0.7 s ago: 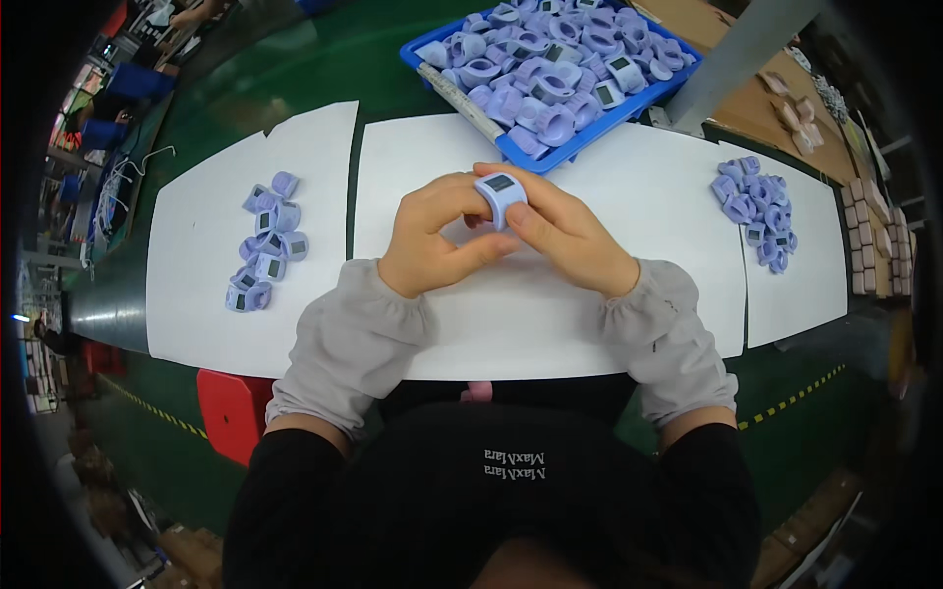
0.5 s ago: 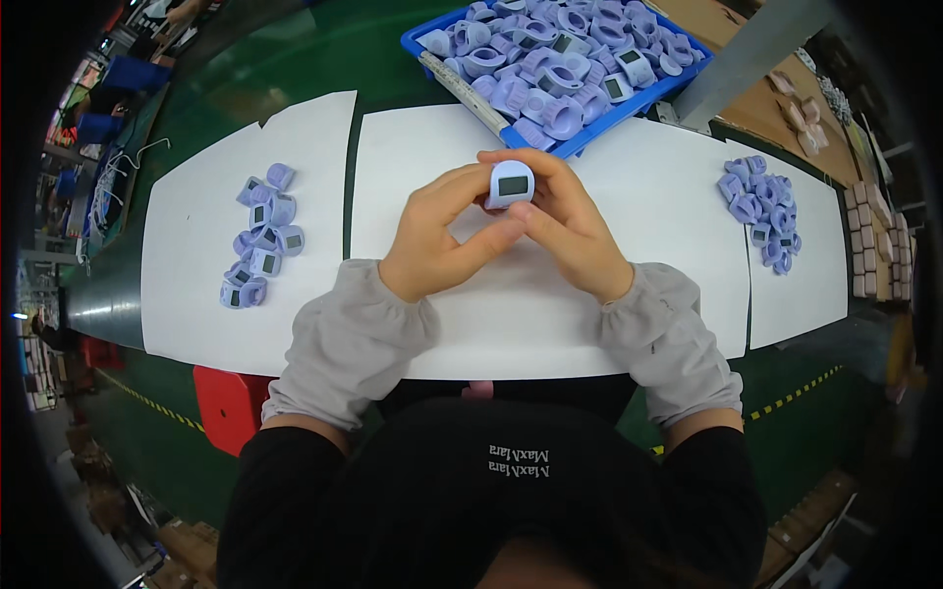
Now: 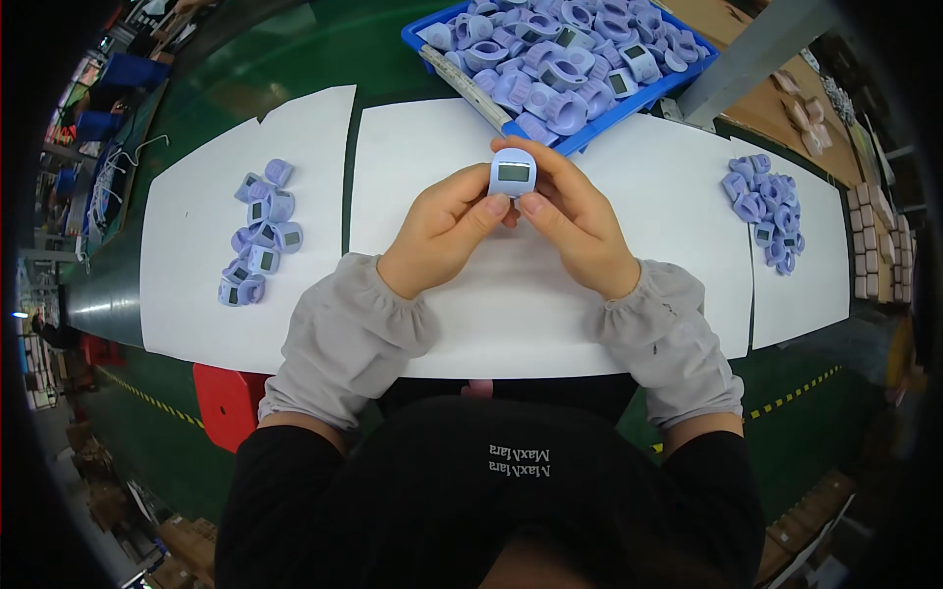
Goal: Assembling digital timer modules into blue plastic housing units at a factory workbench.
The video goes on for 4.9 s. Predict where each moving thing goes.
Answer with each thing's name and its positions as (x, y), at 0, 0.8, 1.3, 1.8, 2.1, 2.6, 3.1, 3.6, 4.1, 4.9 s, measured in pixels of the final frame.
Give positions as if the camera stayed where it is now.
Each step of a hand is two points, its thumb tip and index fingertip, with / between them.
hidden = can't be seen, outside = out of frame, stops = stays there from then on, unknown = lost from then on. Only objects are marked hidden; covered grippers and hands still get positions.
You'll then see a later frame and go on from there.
right hand: (527, 203)/(506, 147) (525, 206)/(513, 147) (527, 209)/(515, 154) stops

